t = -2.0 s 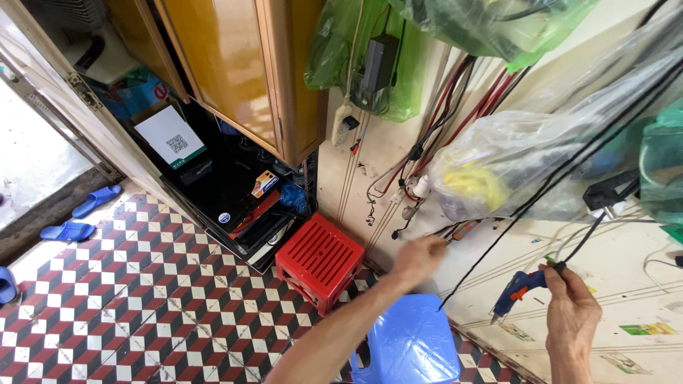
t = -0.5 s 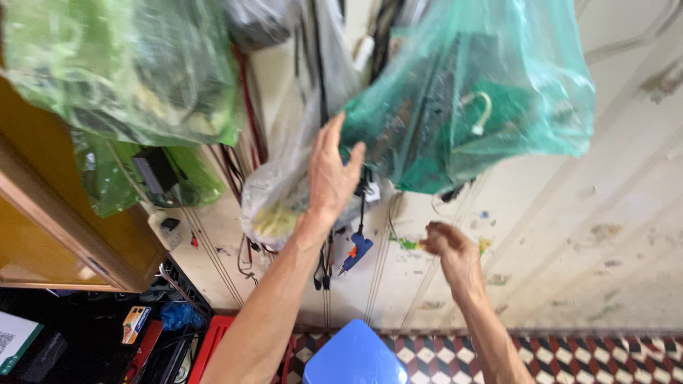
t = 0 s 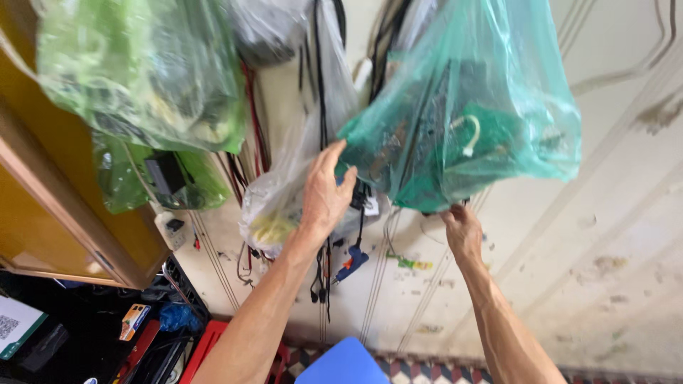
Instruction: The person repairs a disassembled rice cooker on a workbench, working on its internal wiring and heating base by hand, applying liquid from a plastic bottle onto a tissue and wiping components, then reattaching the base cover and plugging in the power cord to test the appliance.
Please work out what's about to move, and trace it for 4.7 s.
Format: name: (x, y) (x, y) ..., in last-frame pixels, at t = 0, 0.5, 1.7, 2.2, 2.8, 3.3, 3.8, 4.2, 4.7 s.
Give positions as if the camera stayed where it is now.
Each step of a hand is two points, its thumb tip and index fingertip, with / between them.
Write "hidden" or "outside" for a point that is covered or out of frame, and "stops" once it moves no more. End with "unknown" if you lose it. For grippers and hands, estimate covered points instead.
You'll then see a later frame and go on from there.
black power cord: (461, 204) (484, 202) (351, 222) (306, 299) outside outside outside outside hidden
left hand: (355, 168)/(342, 138) (349, 164)/(338, 140) (320, 171)/(346, 166) (318, 325)/(337, 302) outside outside outside outside outside
right hand: (437, 196)/(443, 187) (473, 198)/(464, 198) (384, 282)/(382, 261) (346, 312)/(352, 270) outside outside outside outside unknown

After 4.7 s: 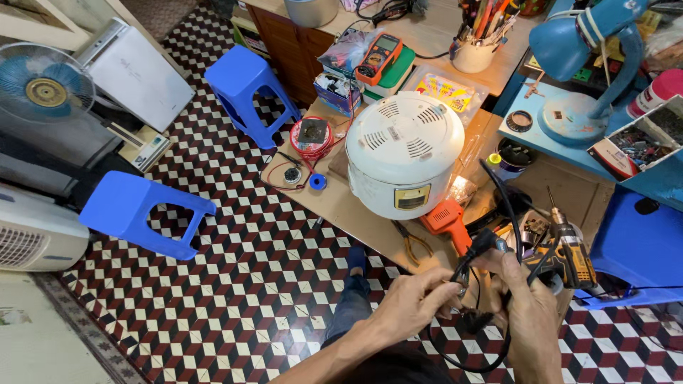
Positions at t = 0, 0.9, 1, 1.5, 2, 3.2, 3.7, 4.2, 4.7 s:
black power cord: (502, 261) (605, 265) (595, 252) (560, 227) (493, 239) (450, 195) (472, 219) (483, 207) (472, 238)
white rice cooker body: (403, 190) (403, 190) (403, 190) (403, 190) (403, 190) (405, 207) (391, 191) (401, 197) (400, 191)
round white vented base cover: (404, 137) (404, 137) (404, 137) (406, 146) (405, 157) (379, 176) (397, 176) (405, 181) (404, 177)
left hand: (454, 287)/(459, 288) (344, 163)/(349, 161) (328, 163)/(336, 161) (444, 163)/(444, 146) (435, 162)/(426, 142) (376, 130)/(379, 146) (384, 120)/(391, 141) (349, 187)/(341, 188) (371, 148)/(365, 147)
right hand: (512, 258)/(484, 263) (621, 262)/(575, 279) (617, 244)/(579, 264) (573, 210)/(558, 221) (498, 226)/(480, 248) (449, 191)/(424, 203) (481, 207)/(456, 221) (483, 184)/(478, 204) (472, 223)/(462, 249)

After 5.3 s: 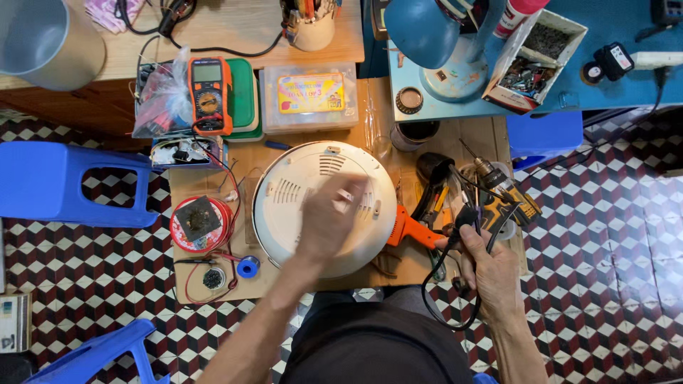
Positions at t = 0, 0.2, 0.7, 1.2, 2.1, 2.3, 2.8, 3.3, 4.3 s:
black power cord: (459, 235) (453, 220) (448, 205) (458, 138) (472, 155) (474, 156) (472, 155) (455, 147) (448, 182)
white rice cooker body: (322, 213) (322, 213) (322, 213) (322, 213) (322, 213) (322, 213) (322, 213) (322, 213) (313, 246)
round white vented base cover: (326, 208) (326, 208) (326, 208) (326, 208) (326, 208) (326, 208) (326, 208) (326, 208) (304, 243)
clear plastic bottle with yellow cap: (390, 150) (390, 150) (390, 150) (390, 150) (372, 152) (370, 142) (368, 124) stops
left hand: (362, 187)/(362, 180) (463, 221)/(457, 213) (387, 227)/(392, 235) (402, 233)/(400, 231) (458, 280)/(462, 280) (468, 277)/(465, 288) (453, 276)/(454, 277) (407, 220)/(405, 217) (246, 248)/(213, 248)
right hand: (469, 227)/(450, 245) (458, 229)/(444, 244) (439, 181)/(449, 178) (433, 321)/(437, 315) (374, 167)/(348, 152) (365, 155)/(362, 125) (351, 137)/(376, 105) (449, 235)/(434, 264) (362, 195)/(351, 191)

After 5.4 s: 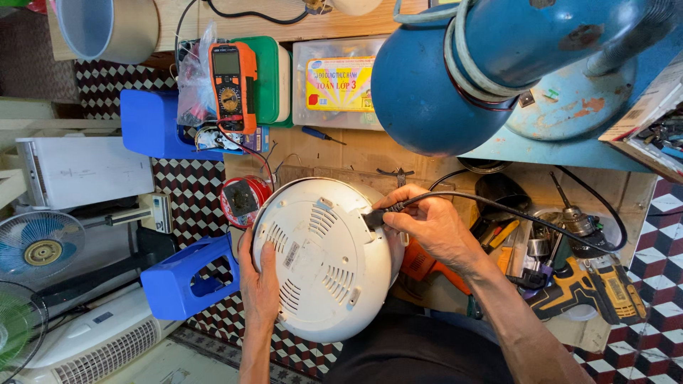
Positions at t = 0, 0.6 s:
black power cord: (523, 215) (534, 206)

